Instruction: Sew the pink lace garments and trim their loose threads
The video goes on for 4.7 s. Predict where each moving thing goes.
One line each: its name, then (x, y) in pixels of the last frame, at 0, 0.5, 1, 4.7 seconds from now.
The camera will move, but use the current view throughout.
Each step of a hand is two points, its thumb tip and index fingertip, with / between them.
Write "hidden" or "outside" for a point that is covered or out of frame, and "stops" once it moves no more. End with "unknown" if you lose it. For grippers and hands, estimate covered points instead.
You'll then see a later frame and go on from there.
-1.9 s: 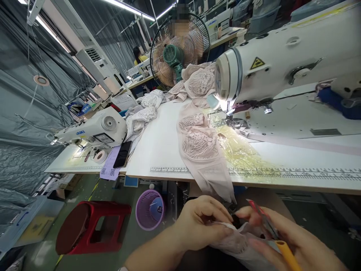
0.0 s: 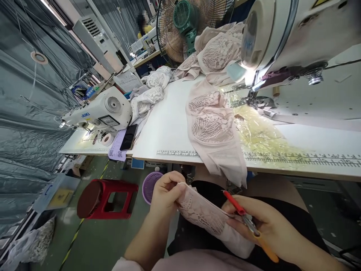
scissors with red and orange handles: (249, 223) (284, 179) (324, 128) (298, 133)
pink lace bra piece: (210, 218) (220, 210) (213, 219) (205, 224)
left hand: (187, 184)/(183, 187) (186, 184)/(182, 186) (179, 189)/(173, 189) (183, 209)/(181, 216)

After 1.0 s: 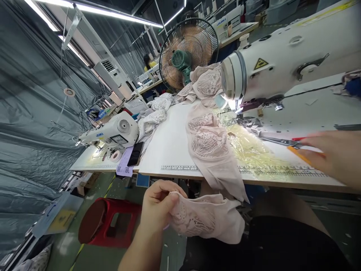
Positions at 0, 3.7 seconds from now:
scissors with red and orange handles: (293, 145) (276, 149)
pink lace bra piece: (206, 218) (209, 238)
left hand: (179, 194)/(175, 195) (187, 222)/(186, 231)
right hand: (284, 153)/(281, 157) (245, 225)/(244, 224)

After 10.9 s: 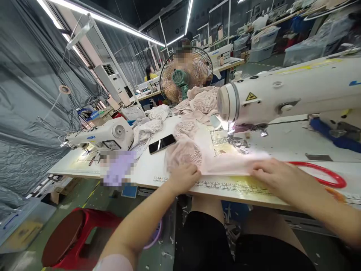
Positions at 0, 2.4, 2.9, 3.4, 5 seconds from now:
pink lace bra piece: (200, 158) (206, 163) (209, 161) (210, 163) (209, 165)
left hand: (196, 169)/(196, 172) (198, 179)/(203, 181) (197, 178)/(204, 180) (195, 178)/(204, 178) (198, 186)/(204, 183)

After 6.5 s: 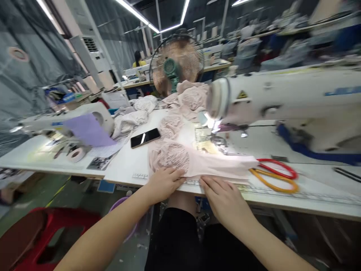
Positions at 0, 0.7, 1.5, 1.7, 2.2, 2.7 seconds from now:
left hand: (181, 184)/(185, 180) (174, 179)/(186, 178) (183, 187)/(187, 182) (181, 187)/(186, 182) (174, 181)/(176, 178) (154, 181)/(159, 181)
right hand: (211, 191)/(199, 182) (226, 197)/(226, 183) (192, 181)/(190, 180) (191, 181)/(189, 180) (195, 179)/(189, 181) (201, 185)/(192, 186)

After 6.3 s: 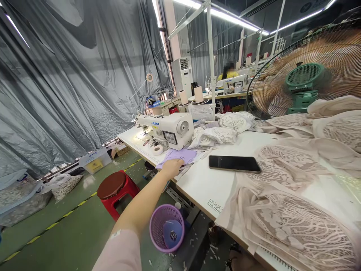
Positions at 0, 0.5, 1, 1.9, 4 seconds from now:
pink lace bra piece: (305, 230) (305, 230) (305, 230) (336, 251) outside
left hand: (184, 171)/(183, 166) (178, 166)/(181, 165) (177, 173)/(177, 167) (251, 219)/(250, 207) outside

